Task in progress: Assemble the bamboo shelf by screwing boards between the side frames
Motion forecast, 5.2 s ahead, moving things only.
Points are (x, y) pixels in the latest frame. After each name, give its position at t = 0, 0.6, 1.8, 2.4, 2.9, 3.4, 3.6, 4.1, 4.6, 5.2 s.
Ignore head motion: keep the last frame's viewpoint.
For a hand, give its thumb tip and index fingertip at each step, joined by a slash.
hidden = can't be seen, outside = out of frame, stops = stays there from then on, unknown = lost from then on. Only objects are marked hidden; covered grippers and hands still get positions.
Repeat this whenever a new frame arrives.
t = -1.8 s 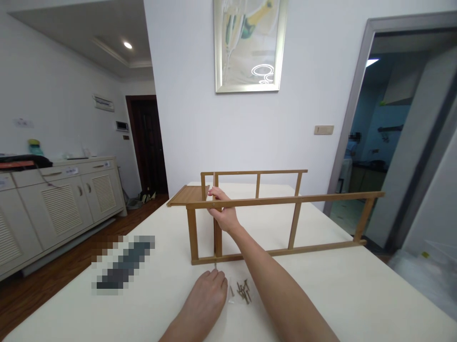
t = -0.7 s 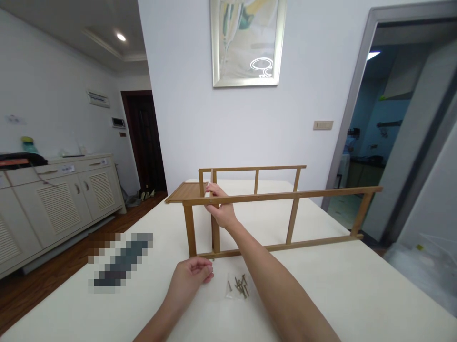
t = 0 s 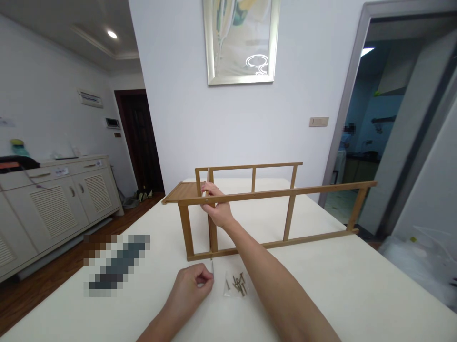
left hand: (209, 278)/(212, 283) (207, 275)/(211, 279) (207, 275)/(214, 277) (210, 272)/(213, 278) (212, 279)/(218, 281) (212, 272)/(215, 277) (211, 265)/(208, 270) (212, 277)/(214, 278) (211, 274)/(212, 277) (210, 272)/(211, 275)

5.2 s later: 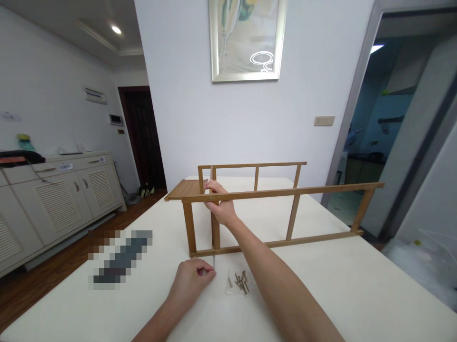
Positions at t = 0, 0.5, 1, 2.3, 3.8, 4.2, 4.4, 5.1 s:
left hand: (212, 269)/(214, 272) (213, 269)/(215, 272) (214, 269)/(215, 273) (213, 268)/(218, 264) (209, 271)/(214, 281) stops

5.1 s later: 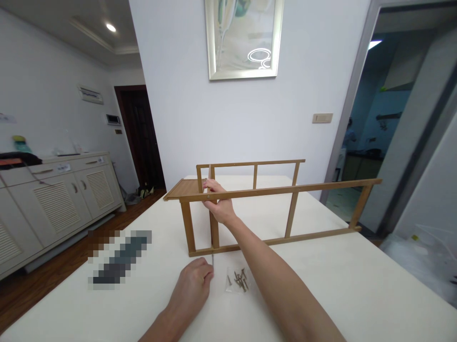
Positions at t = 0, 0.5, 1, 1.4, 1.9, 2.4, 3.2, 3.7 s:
left hand: (207, 270)/(213, 281) (207, 269)/(212, 281) (205, 270)/(212, 280) (206, 269)/(213, 278) (208, 269)/(215, 267) (206, 273)/(221, 274) (208, 271)/(216, 267) (207, 273)/(218, 275)

